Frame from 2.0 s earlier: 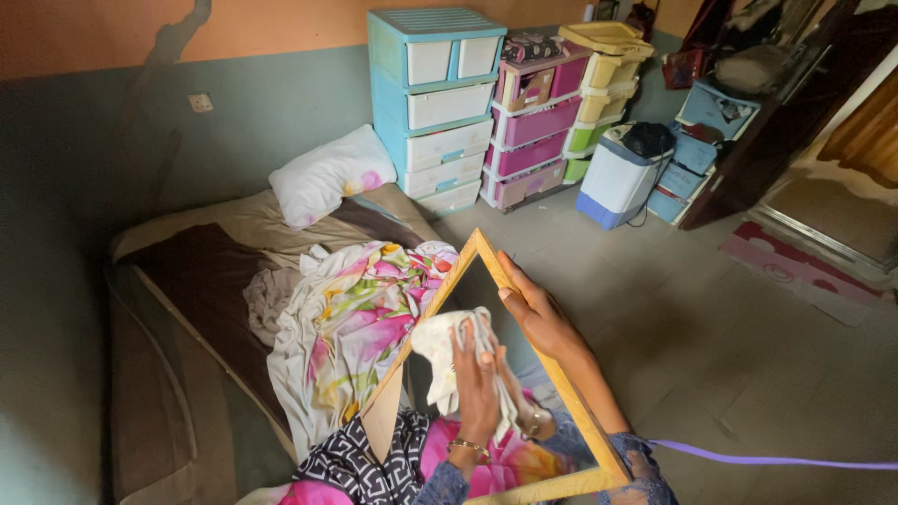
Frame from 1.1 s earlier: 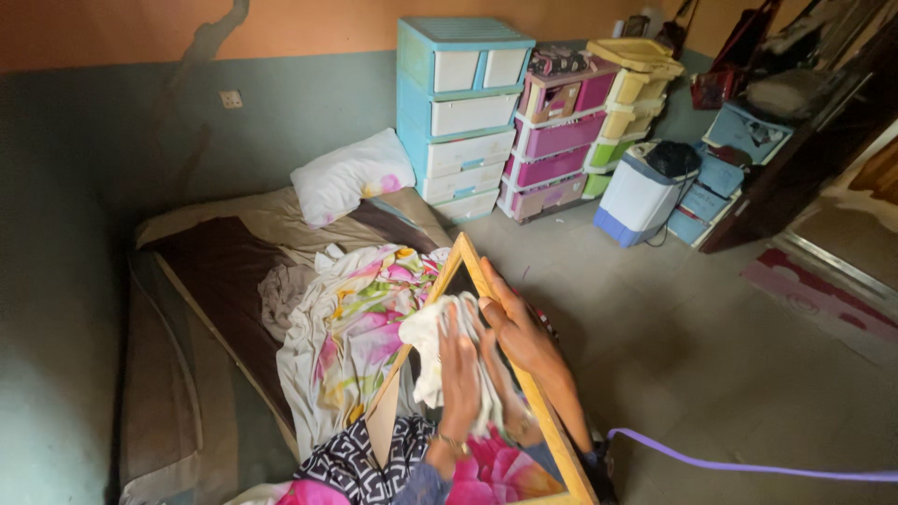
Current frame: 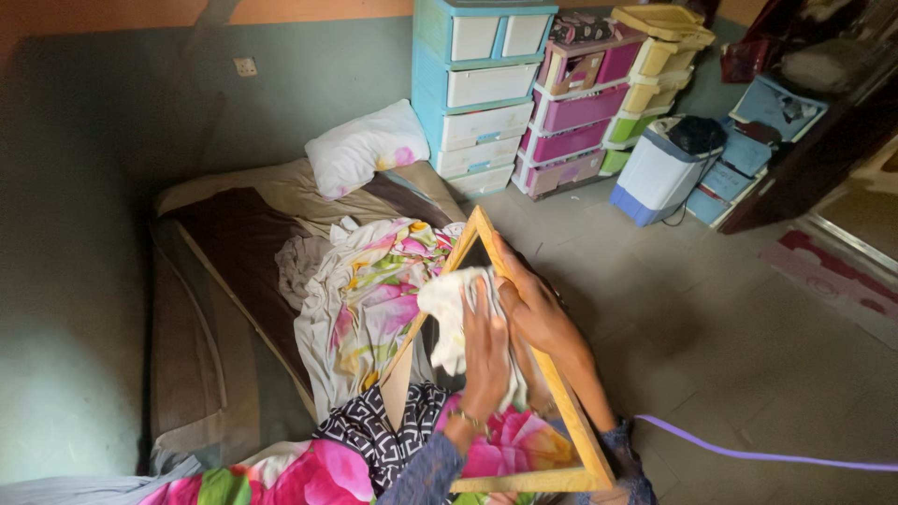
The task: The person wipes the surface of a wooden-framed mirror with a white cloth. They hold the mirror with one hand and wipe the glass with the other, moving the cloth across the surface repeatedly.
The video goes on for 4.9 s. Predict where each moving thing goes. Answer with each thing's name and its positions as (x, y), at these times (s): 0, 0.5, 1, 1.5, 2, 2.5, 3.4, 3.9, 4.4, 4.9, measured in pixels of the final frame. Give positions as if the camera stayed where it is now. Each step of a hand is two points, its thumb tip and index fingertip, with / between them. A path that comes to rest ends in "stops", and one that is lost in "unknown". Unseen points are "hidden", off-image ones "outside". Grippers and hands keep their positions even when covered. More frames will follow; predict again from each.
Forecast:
wooden-framed mirror: (487, 372) (492, 371) (495, 369) (490, 375) (493, 377) (493, 374) (497, 365) (489, 371) (493, 366) (500, 352)
white cloth: (456, 316) (446, 326) (436, 368) (446, 438) (464, 455) (462, 448) (421, 372) (460, 372) (455, 348) (436, 349)
left hand: (500, 321)/(479, 283) (468, 315)/(453, 289) (451, 349)/(438, 330) (449, 410)/(440, 399) (487, 424)/(505, 417) (456, 423)/(470, 405) (423, 344)/(431, 339) (491, 379)/(477, 353) (488, 356)/(473, 328) (456, 333)/(444, 317)
right hand: (502, 286)/(498, 239) (506, 286)/(505, 239) (508, 285)/(507, 237) (497, 290)/(495, 242) (492, 289)/(488, 241) (506, 288)/(503, 241) (513, 291)/(510, 244) (508, 295)/(505, 249) (519, 287)/(517, 244) (527, 282)/(526, 242)

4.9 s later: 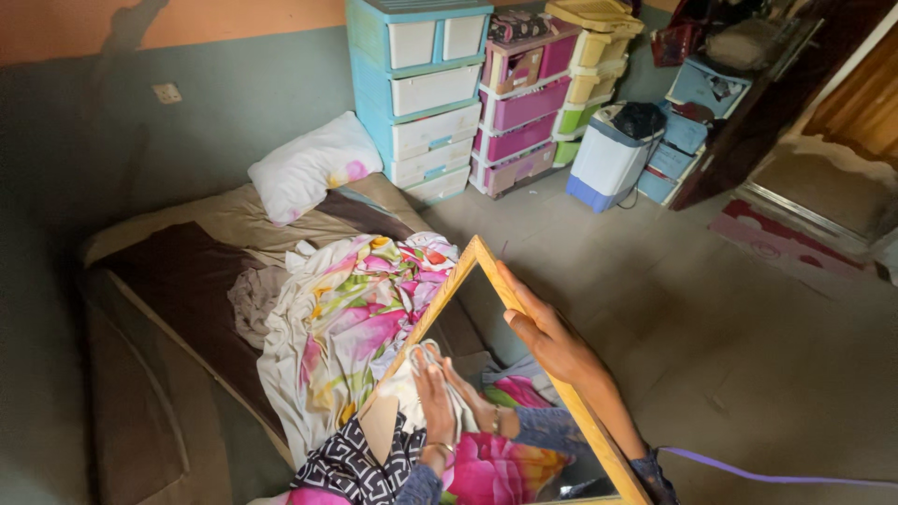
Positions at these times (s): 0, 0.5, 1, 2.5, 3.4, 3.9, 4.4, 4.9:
wooden-framed mirror: (487, 400) (480, 387) (481, 386) (480, 396) (481, 388) (485, 405) (496, 425) (488, 420)
white cloth: (414, 386) (397, 399) (425, 444) (445, 476) (396, 407) (438, 373) (449, 338) (486, 397)
left hand: (434, 366)/(418, 347) (416, 371)/(406, 360) (415, 411)/(418, 404) (433, 488)/(411, 473) (406, 362)/(417, 363) (470, 381)/(454, 349) (499, 329)/(476, 288) (537, 415)/(512, 363)
right hand: (506, 315)/(500, 267) (505, 317)/(497, 266) (504, 314)/(497, 265) (504, 326)/(495, 273) (503, 319)/(496, 270) (497, 318)/(487, 267) (506, 310)/(494, 273) (498, 293)/(486, 261)

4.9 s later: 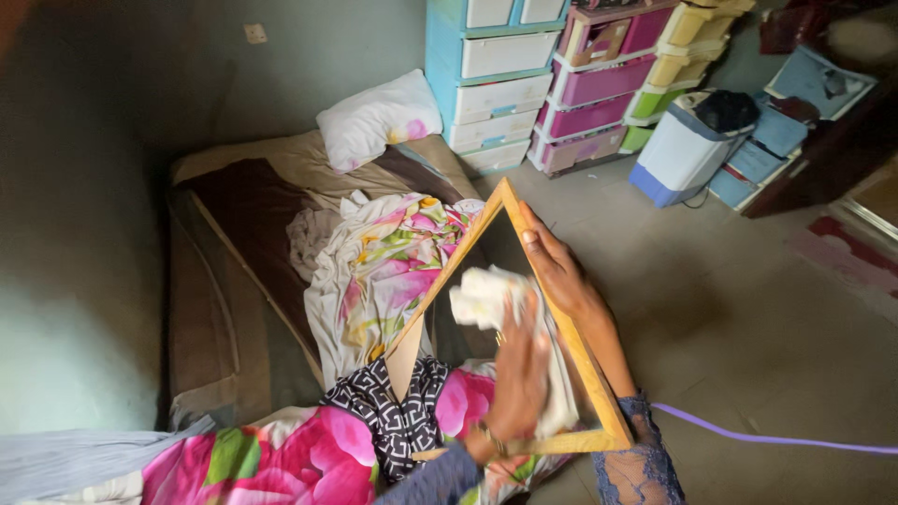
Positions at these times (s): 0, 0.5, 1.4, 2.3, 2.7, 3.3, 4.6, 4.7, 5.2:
wooden-framed mirror: (501, 344) (487, 337) (478, 338) (458, 336) (460, 333) (461, 335) (447, 327) stops
white cloth: (502, 320) (502, 351) (484, 366) (468, 359) (474, 352) (463, 356) (456, 361) stops
left hand: (544, 339)/(531, 297) (567, 414)/(547, 353) (525, 394)/(506, 346) (520, 417)/(498, 354) (523, 417)/(494, 350) (491, 367)/(462, 328) (479, 371)/(460, 337) stops
right hand: (528, 235)/(524, 208) (503, 231)/(499, 199) (486, 232)/(485, 193) (454, 226)/(452, 185) (460, 224)/(457, 184) (465, 221)/(464, 183) (425, 186)/(431, 150) (431, 181)/(437, 153) (431, 188)/(428, 144)

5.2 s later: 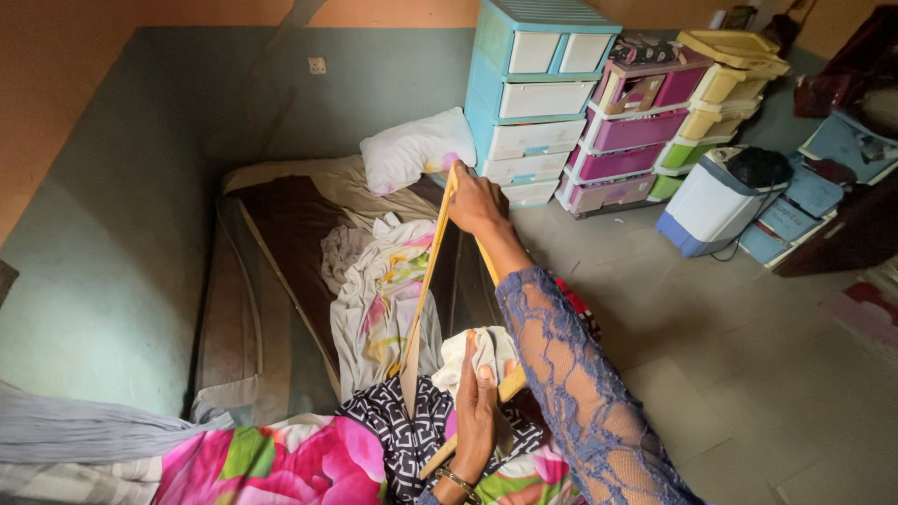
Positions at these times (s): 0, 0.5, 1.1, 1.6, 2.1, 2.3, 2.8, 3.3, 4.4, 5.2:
wooden-framed mirror: (460, 330) (462, 341) (466, 341) (470, 342) (468, 337) stops
white cloth: (466, 359) (475, 334) (469, 339) (464, 336) (478, 319) (468, 293) (473, 338) (463, 255) (468, 273) (487, 316)
left hand: (485, 367)/(473, 336) (513, 358)/(495, 315) (500, 341)/(481, 307) (486, 334)/(468, 308) (511, 351)/(500, 310) (501, 312)/(489, 278) (492, 350)/(475, 325) (494, 254)/(478, 230) (496, 276)/(479, 252) (526, 339)/(505, 300)
right hand: (455, 197)/(456, 158) (453, 212)/(436, 193) (451, 216)/(441, 209) (458, 220)/(450, 212) (460, 221)/(451, 213) (464, 219)/(453, 213) (457, 207)/(455, 191) (465, 205)/(472, 189) stops

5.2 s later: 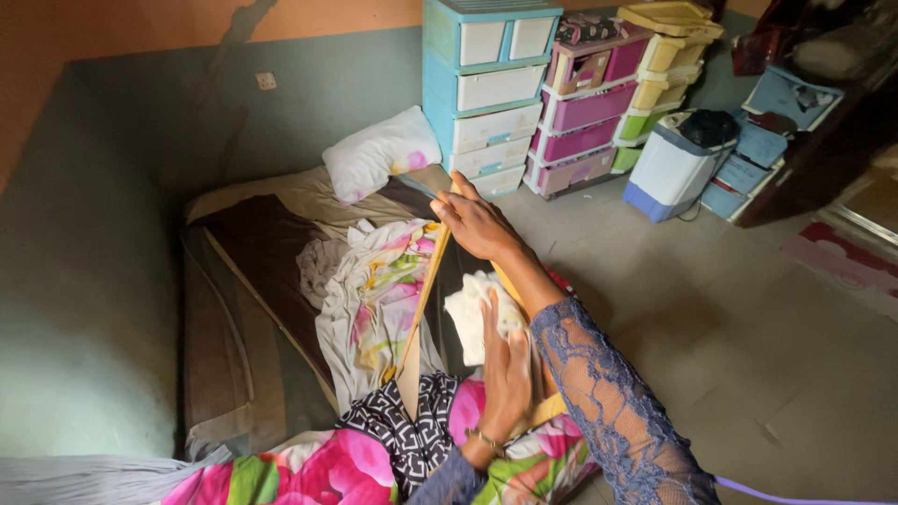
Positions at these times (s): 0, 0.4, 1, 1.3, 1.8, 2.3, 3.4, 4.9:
white cloth: (477, 316) (458, 316) (478, 315) (457, 286) (467, 370) (491, 338) (470, 283) (473, 292)
left hand: (518, 333)/(492, 297) (469, 304)/(451, 288) (512, 331)/(486, 302) (474, 280)/(461, 265) (477, 367)/(480, 359) (534, 381)/(515, 335) (507, 285)/(482, 261) (502, 297)/(481, 272)
right hand: (437, 206)/(442, 195) (445, 209)/(451, 198) (447, 205)/(450, 197) (446, 210)/(451, 199) (439, 202)/(446, 192) (435, 210)/(438, 199) (453, 209)/(457, 199) (456, 211)/(458, 202)

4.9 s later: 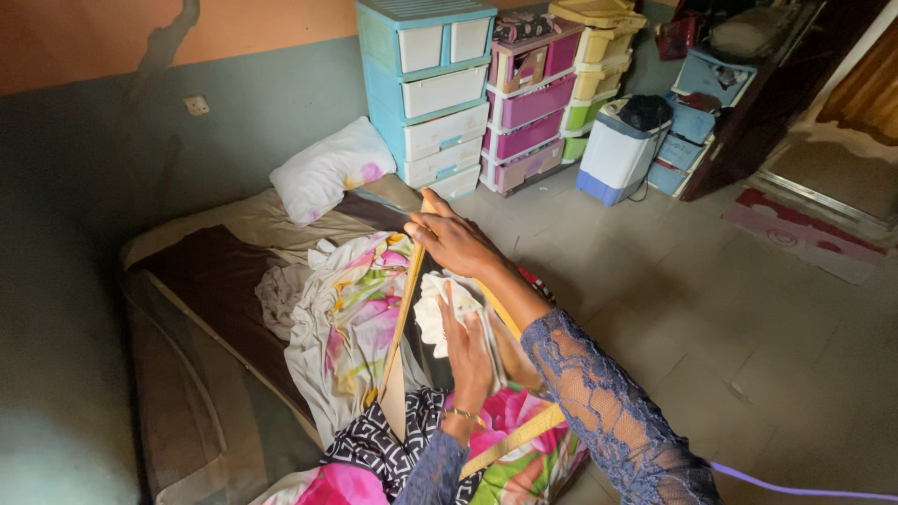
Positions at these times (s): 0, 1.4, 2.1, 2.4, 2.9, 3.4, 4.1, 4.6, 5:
white cloth: (441, 311) (450, 406) (483, 360) (484, 386) (469, 411) (465, 403) (489, 388) (449, 390) (463, 340)
left hand: (471, 313)/(447, 288) (456, 395)/(463, 388) (520, 385)/(502, 362) (514, 423)/(497, 398) (493, 446)/(477, 420) (489, 424)/(473, 405) (525, 426)/(508, 388) (464, 392)/(442, 375) (498, 375)/(477, 336)
right hand: (414, 228)/(415, 218) (418, 228)/(418, 216) (413, 232)/(414, 219) (432, 233)/(434, 221) (433, 234)/(436, 222) (420, 234)/(425, 223) stops

